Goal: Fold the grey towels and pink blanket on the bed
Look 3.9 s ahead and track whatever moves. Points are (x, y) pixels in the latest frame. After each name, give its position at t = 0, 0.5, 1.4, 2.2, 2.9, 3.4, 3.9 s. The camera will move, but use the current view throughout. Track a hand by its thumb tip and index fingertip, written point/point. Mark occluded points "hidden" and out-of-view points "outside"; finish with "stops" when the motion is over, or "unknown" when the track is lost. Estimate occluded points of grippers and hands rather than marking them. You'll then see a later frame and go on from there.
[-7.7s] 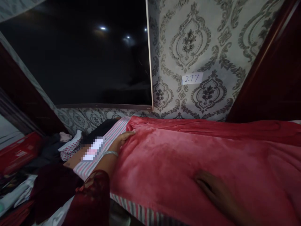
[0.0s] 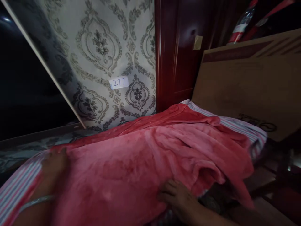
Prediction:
pink fleece blanket: (143, 163) (131, 159) (131, 154) (140, 155) (136, 158) (124, 162) (123, 163)
right hand: (165, 200)/(156, 199) (218, 169)/(207, 162) (250, 163)/(246, 161) (281, 139)/(272, 139) (218, 99)/(207, 103) (206, 135)/(198, 133) (209, 129)/(201, 124)

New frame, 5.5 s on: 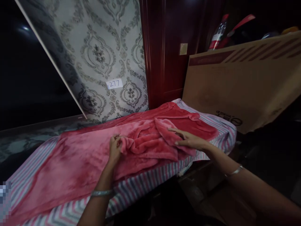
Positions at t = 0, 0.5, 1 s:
right hand: (175, 145)/(167, 131) (193, 134)/(187, 128) (126, 154)/(117, 141)

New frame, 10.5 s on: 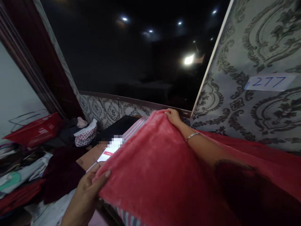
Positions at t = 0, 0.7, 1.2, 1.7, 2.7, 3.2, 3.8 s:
pink fleece blanket: (207, 179) (196, 175) (233, 198) (242, 200) (217, 186) (206, 179) (190, 172)
left hand: (116, 171)/(115, 163) (122, 168)/(117, 169) (125, 168)/(119, 168) (125, 168)/(119, 169) (125, 171)/(122, 175) unknown
right hand: (165, 113)/(163, 114) (159, 123)/(158, 125) (180, 134)/(180, 135) (190, 133)/(189, 135) (175, 127)/(174, 128) (159, 126)/(161, 126) (155, 126)/(155, 127)

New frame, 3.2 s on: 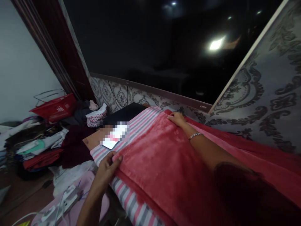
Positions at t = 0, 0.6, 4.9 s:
pink fleece blanket: (212, 179) (193, 168) hidden
right hand: (168, 117)/(170, 118) (164, 117)/(163, 118) unknown

